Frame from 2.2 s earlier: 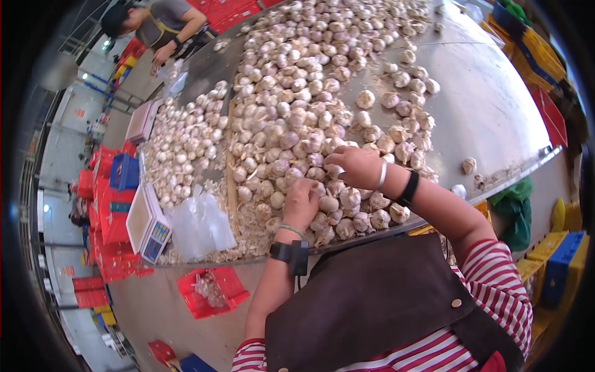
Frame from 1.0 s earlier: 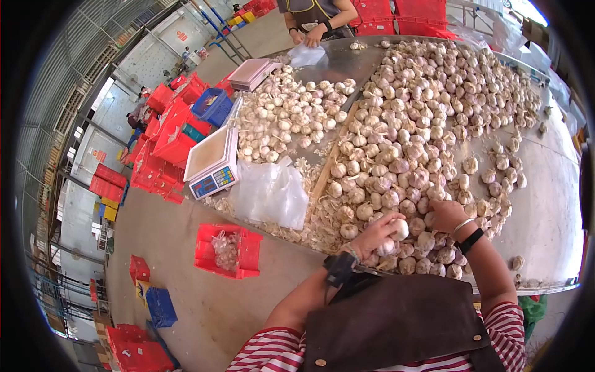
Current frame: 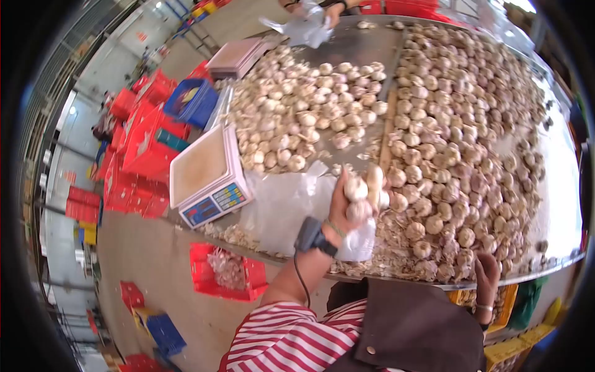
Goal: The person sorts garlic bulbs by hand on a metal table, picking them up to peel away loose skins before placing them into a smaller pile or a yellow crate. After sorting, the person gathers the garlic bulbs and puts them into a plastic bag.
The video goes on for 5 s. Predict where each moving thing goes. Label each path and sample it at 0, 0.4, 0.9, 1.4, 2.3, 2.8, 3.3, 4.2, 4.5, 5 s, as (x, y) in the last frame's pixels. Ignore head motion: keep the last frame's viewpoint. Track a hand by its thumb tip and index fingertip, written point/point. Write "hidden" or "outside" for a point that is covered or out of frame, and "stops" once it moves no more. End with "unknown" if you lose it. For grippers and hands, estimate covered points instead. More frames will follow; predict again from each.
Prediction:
white garlic bulb: hidden hidden (442, 219) (445, 207) (461, 210) (429, 223) hidden hidden hidden hidden
pinkish garlic bulb: hidden hidden (488, 221) (494, 205) (480, 222) (454, 221) hidden hidden hidden hidden
white garlic bulb: hidden hidden hidden hidden hidden hidden hidden (453, 200) (438, 232) (373, 126)
pale garlic bulb: hidden hidden hidden hidden hidden hidden hidden (477, 202) (482, 213) (380, 112)
left hand: (340, 164)/(381, 170) (280, 143)/(276, 139) (445, 216)/(446, 210) (446, 211)/(444, 200) (463, 215)/(463, 207) (426, 200)/(450, 217) (368, 136)/(366, 125) (455, 198)/(459, 198) (443, 202)/(453, 225) (367, 105)/(377, 103)
right hand: (476, 263)/(479, 254) (481, 264)/(482, 263) (487, 219)/(491, 215) (495, 208)/(499, 203) (484, 227)/(486, 223) (456, 242)/(465, 211) (493, 244)/(497, 235) (470, 219)/(474, 210) (478, 219)/(485, 210) (472, 238)/(474, 227)

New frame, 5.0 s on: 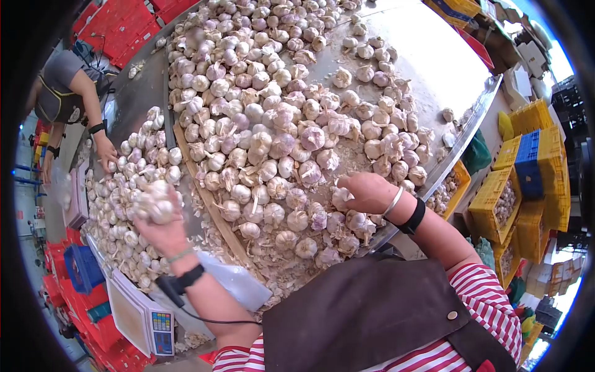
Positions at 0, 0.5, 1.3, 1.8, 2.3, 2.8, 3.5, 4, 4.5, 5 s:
pinkish garlic bulb: hidden hidden (280, 223) (312, 258) (157, 224) hidden hidden hidden hidden hidden
pale garlic bulb: hidden hidden (370, 128) (341, 183) (145, 218) hidden hidden hidden hidden hidden
loose-skinned garlic bulb: hidden hidden hidden hidden hidden (263, 197) (310, 217) (450, 217) (466, 214) hidden
left hand: (140, 205)/(149, 184) (321, 185)/(317, 166) (276, 194)/(281, 202) (286, 214)/(332, 214) (137, 218)/(143, 211) (250, 199)/(237, 187) (308, 229)/(297, 219) (335, 244)/(335, 216) (327, 196)/(321, 178) (341, 230)/(342, 214)
right hand: (346, 202)/(340, 188) (356, 195)/(350, 176) (377, 150)/(376, 148) (339, 201)/(334, 175) (333, 200)/(328, 179) (282, 199)/(274, 193) (315, 227)/(303, 210) (455, 217)/(439, 211) (474, 210)/(467, 205) (403, 176)/(403, 167)

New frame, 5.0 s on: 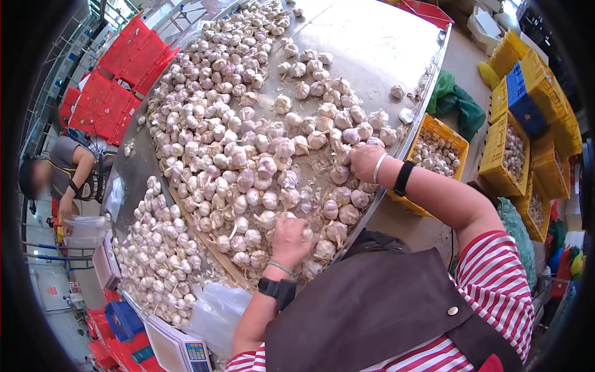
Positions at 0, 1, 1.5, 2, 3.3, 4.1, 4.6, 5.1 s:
left hand: (311, 238)/(306, 224) (298, 218)/(302, 209) (265, 244)/(301, 232) (143, 278)/(147, 270) (277, 206)/(276, 198) (298, 272)/(286, 248) (141, 277)/(147, 268) (210, 233)/(213, 227)
right hand: (359, 171)/(359, 162) (344, 180)/(337, 176) (291, 268)/(262, 249) (353, 202)/(350, 183) (285, 185)/(283, 178) (259, 274)/(245, 261) (272, 157)/(263, 148) (265, 152)/(255, 142)

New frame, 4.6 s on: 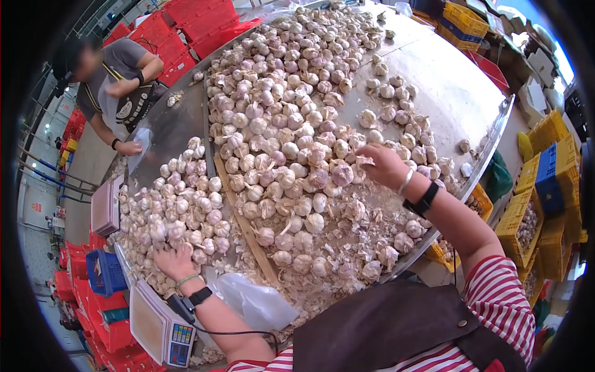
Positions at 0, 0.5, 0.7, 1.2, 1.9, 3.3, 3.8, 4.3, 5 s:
papery garlic bulb: hidden (339, 151) (333, 179) (371, 239) (386, 296) (314, 272) hidden hidden hidden
left hand: (155, 245)/(163, 235) (269, 224)/(273, 219) (305, 218)/(299, 205) (371, 251)/(361, 228) (379, 298)/(381, 292) (290, 255)/(312, 256) (335, 288)/(317, 248) (342, 222)/(338, 194) (343, 207)/(310, 197)
right hand: (361, 168)/(355, 156) (344, 159)/(335, 146) (339, 189)/(327, 169) (365, 260)/(363, 223) (381, 304)/(384, 286) (361, 291)/(359, 250) (427, 229)/(431, 197) (398, 215)/(394, 189) (392, 177)/(382, 161)

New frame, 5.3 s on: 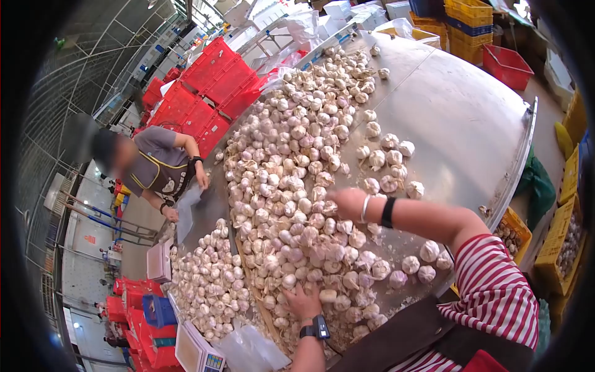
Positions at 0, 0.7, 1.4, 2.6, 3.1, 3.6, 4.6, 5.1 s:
white garlic bulb: hidden hidden hidden hidden hidden hidden (361, 254) (331, 244)
left hand: (316, 285)/(298, 284) (316, 288)/(299, 286) (314, 290)/(298, 287) (312, 288)/(299, 287) (310, 287)/(299, 285) (308, 289)/(300, 284) (361, 247)/(361, 234) (339, 234)/(343, 236)
right hand: (340, 212)/(333, 204) (369, 132)/(373, 126) (346, 132)/(355, 131) (327, 157)/(320, 152) (330, 225)/(317, 214) (318, 297)/(308, 286) (492, 305)/(488, 301) (408, 244)/(409, 228)

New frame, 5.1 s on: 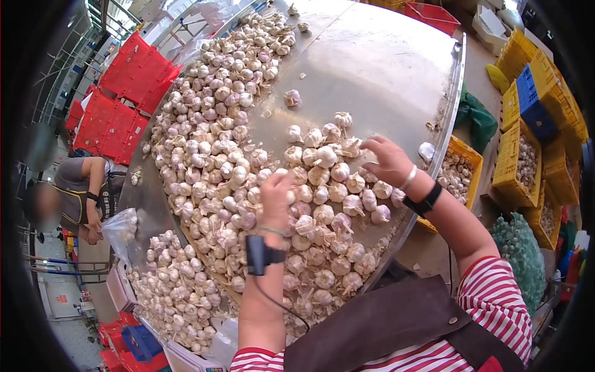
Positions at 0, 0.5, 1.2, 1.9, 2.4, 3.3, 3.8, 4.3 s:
white garlic bulb: (284, 186) (299, 228) (323, 295) (305, 341) (317, 341) (311, 346) (175, 308) hidden
white garlic bulb: hidden (320, 159) (341, 274) (315, 326) (331, 329) (324, 338) hidden hidden
loose-skinned garlic bulb: (351, 148) (349, 145) (311, 259) (300, 317) (311, 322) (318, 327) hidden hidden
left hand: (290, 172)/(294, 174) (321, 161)/(320, 153) (288, 255)/(341, 250) (291, 317)/(310, 300) (301, 312)/(331, 307) (308, 327)/(327, 319) (182, 309)/(176, 305) (178, 284)/(164, 289)
right hand: (368, 164)/(364, 148) (355, 150)/(351, 144) (325, 263)/(305, 247) (316, 318)/(301, 303) (317, 322)/(313, 320) (323, 328)/(316, 310) (460, 204)/(451, 199) (389, 230)/(403, 209)

